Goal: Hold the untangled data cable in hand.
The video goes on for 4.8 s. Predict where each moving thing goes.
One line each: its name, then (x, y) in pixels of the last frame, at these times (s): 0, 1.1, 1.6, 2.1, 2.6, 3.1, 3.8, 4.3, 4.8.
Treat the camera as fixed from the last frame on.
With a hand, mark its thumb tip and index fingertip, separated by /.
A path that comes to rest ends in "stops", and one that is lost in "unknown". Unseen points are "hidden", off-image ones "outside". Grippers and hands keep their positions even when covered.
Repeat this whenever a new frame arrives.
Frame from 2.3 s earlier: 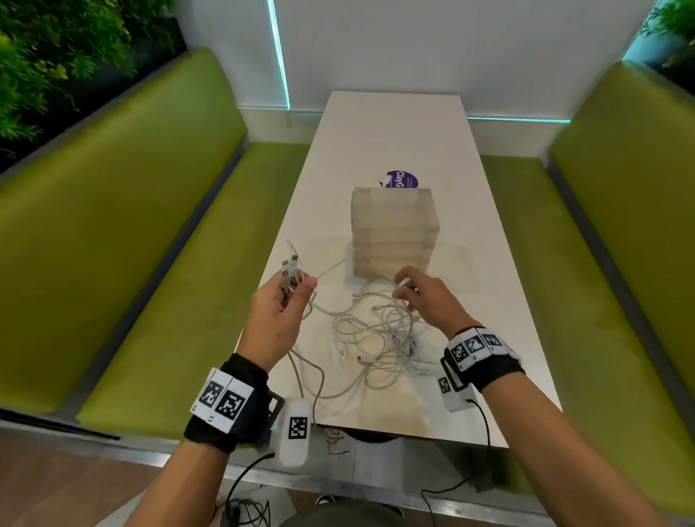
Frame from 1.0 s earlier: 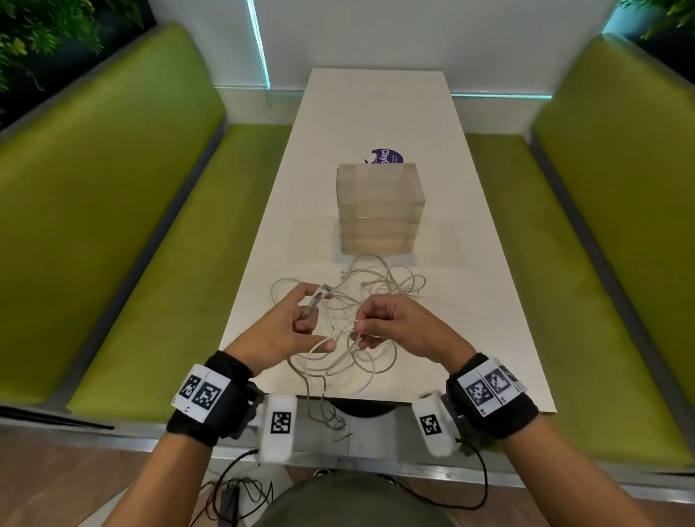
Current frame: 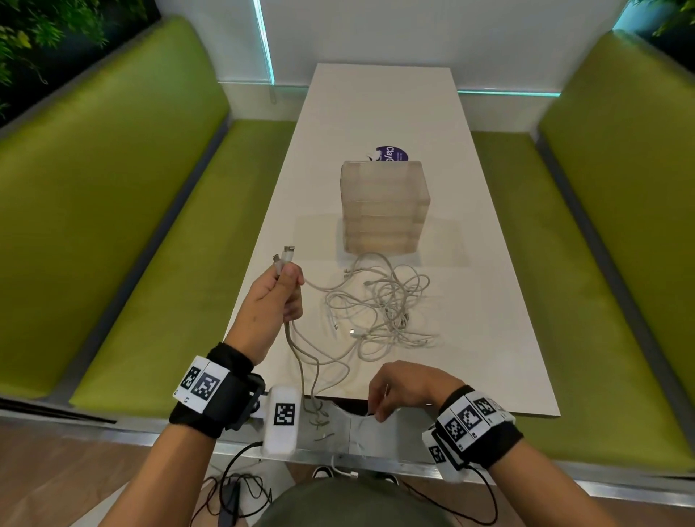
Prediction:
bunch of white data cables: (337, 321) (341, 315) (336, 312) (327, 306) (345, 310) (340, 306) (347, 307) (326, 292) (341, 300)
left hand: (291, 267)/(298, 285) (340, 275)/(354, 276) (320, 257)/(331, 261) (277, 247)/(291, 252) (347, 260)/(363, 267) (323, 247)/(338, 268) (351, 264)/(353, 287) (313, 247)/(303, 260) (342, 269)/(342, 280)
right hand: (377, 415)/(371, 408) (355, 298)/(357, 290) (346, 318)/(353, 322) (396, 282)/(389, 296) (355, 286)/(359, 306) (352, 298)/(360, 305) (358, 272)/(355, 282) (382, 275)/(383, 286) (345, 281)/(347, 292)

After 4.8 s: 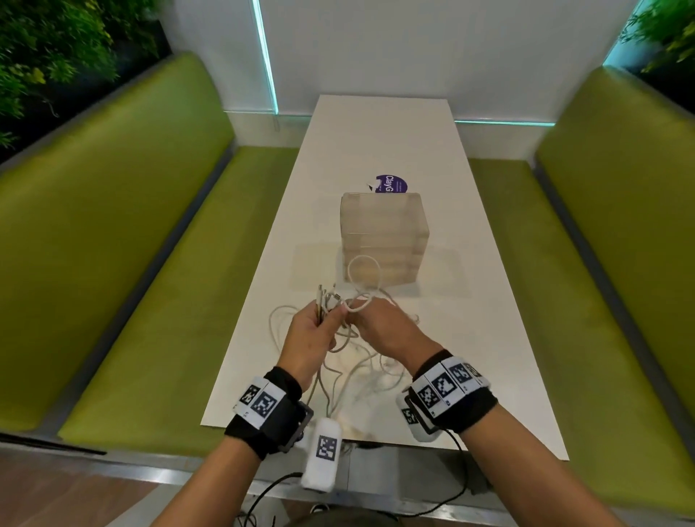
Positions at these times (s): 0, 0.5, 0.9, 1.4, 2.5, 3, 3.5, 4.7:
bunch of white data cables: (339, 337) (337, 338) (312, 323) (330, 348) (342, 367) (315, 380) (308, 381) (295, 374)
left hand: (341, 306)/(341, 318) (335, 302)/(337, 307) (279, 276)/(270, 292) (326, 322)/(313, 335) (356, 355)/(352, 335) (307, 312)/(316, 305) (307, 308)/(317, 312) (296, 311)/(299, 328)
right hand: (344, 317)/(346, 327) (341, 312)/(346, 323) (380, 306)/(381, 310) (358, 327)/(348, 285) (353, 354)/(356, 352) (358, 435)/(358, 430) (354, 477)/(338, 454) (352, 347)/(358, 347)

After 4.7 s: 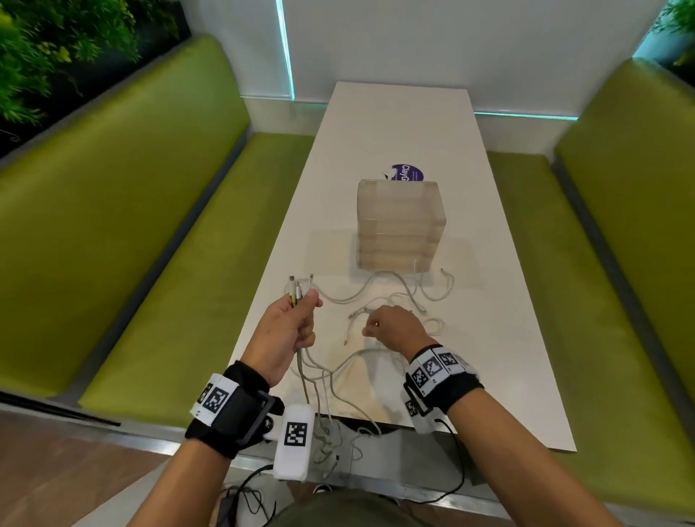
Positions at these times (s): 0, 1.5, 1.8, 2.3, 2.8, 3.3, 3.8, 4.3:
bunch of white data cables: (309, 353) (337, 343) (334, 344) (330, 345) (297, 325) (359, 328) (310, 320) (360, 332)
left hand: (314, 291)/(316, 307) (346, 303)/(362, 309) (338, 301)/(350, 305) (319, 283)/(328, 292) (269, 249)/(277, 261) (394, 322)/(383, 303) (282, 250)/(296, 270) (369, 296)/(373, 315)
right hand: (365, 331)/(370, 331) (381, 311)/(375, 319) (384, 317)/(380, 330) (381, 328)/(382, 342) (401, 314)/(399, 330) (366, 315)/(363, 324) (401, 318)/(401, 326) (377, 307)/(369, 309)

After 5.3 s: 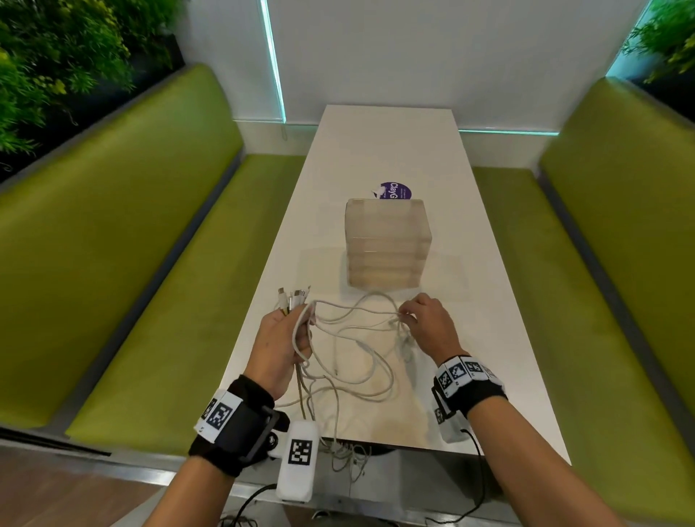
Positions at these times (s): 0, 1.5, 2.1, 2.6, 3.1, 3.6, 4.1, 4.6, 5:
bunch of white data cables: (313, 348) (325, 352) (331, 365) (312, 386) (290, 383) (285, 383) (286, 378) (314, 353) (326, 349)
left hand: (309, 306)/(308, 328) (332, 329)/(318, 336) (337, 337)/(342, 347) (327, 325)/(336, 340) (295, 309)/(305, 323) (296, 310)/(306, 324) (295, 322)/(302, 329) (316, 301)/(333, 307) (337, 312)/(351, 302)
right hand: (401, 316)/(400, 318) (365, 306)/(360, 284) (359, 361)/(349, 346) (352, 427)/(343, 426) (365, 445)/(371, 446) (370, 397)/(364, 393) (347, 364)/(344, 360) (354, 310)/(345, 302) (332, 301)/(338, 292)

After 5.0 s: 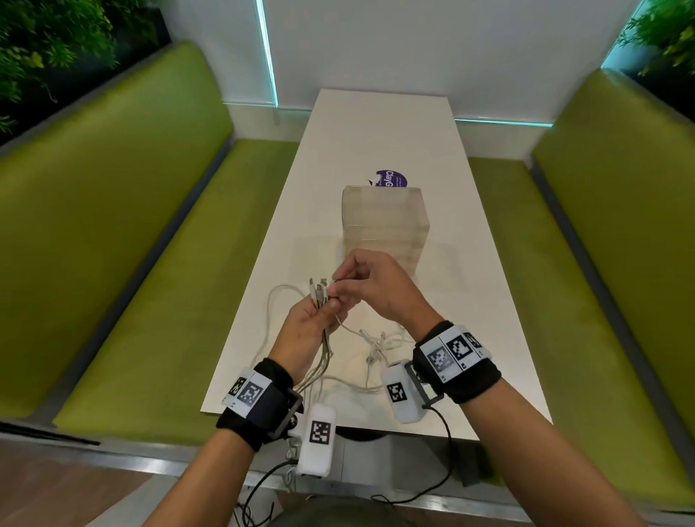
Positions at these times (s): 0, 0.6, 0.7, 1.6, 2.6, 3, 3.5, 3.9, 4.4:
bunch of white data cables: (325, 337) (300, 337) (291, 335) (332, 326) (311, 352) (307, 365) (293, 373) (279, 373) (282, 371)
left hand: (336, 299)/(350, 290) (288, 275)/(301, 280) (272, 270)/(284, 276) (341, 290)/(350, 299) (332, 320)/(340, 337) (333, 327)/(342, 341) (312, 314)/(320, 329) (287, 312)/(297, 326) (288, 304)/(296, 316)
right hand: (331, 288)/(337, 280) (353, 347)/(353, 357) (371, 323)/(371, 332) (352, 291)/(350, 298) (345, 337)/(332, 323) (332, 392)/(317, 389) (364, 441)/(356, 438) (380, 437)/(389, 438) (336, 439)/(320, 413)

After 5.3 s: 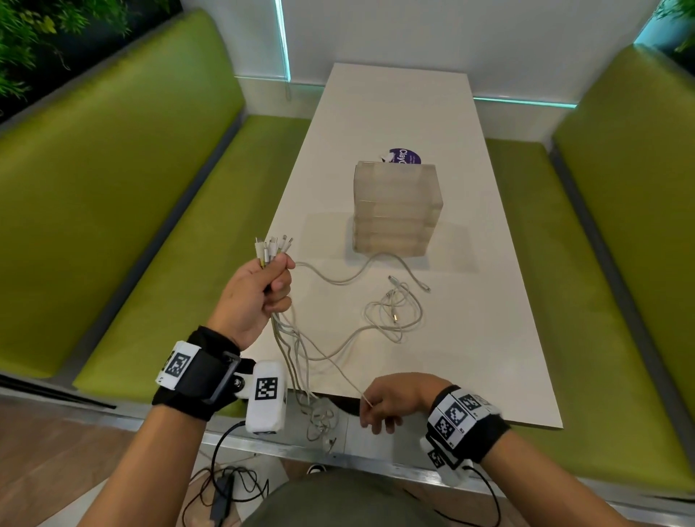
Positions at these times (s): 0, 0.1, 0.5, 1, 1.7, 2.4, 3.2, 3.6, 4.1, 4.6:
bunch of white data cables: (283, 326) (288, 328) (303, 333) (320, 323) (301, 317) (272, 308) (318, 329) (325, 321) (322, 323) (252, 313)
left hand: (281, 256)/(290, 267) (288, 259)/(296, 271) (312, 274)/(320, 287) (323, 279)/(334, 287) (285, 255)/(297, 258) (244, 239)/(254, 240) (321, 286)/(331, 296) (326, 278)/(344, 284) (321, 271)/(333, 280) (235, 251)/(244, 254)
right hand: (368, 418)/(364, 425) (369, 415)/(358, 407) (388, 312)/(396, 307) (359, 312)/(355, 308) (368, 343)/(373, 352) (388, 409)/(389, 408) (403, 304)/(400, 308) (345, 322)/(340, 315) (339, 330)/(346, 343) (406, 330)/(399, 347)

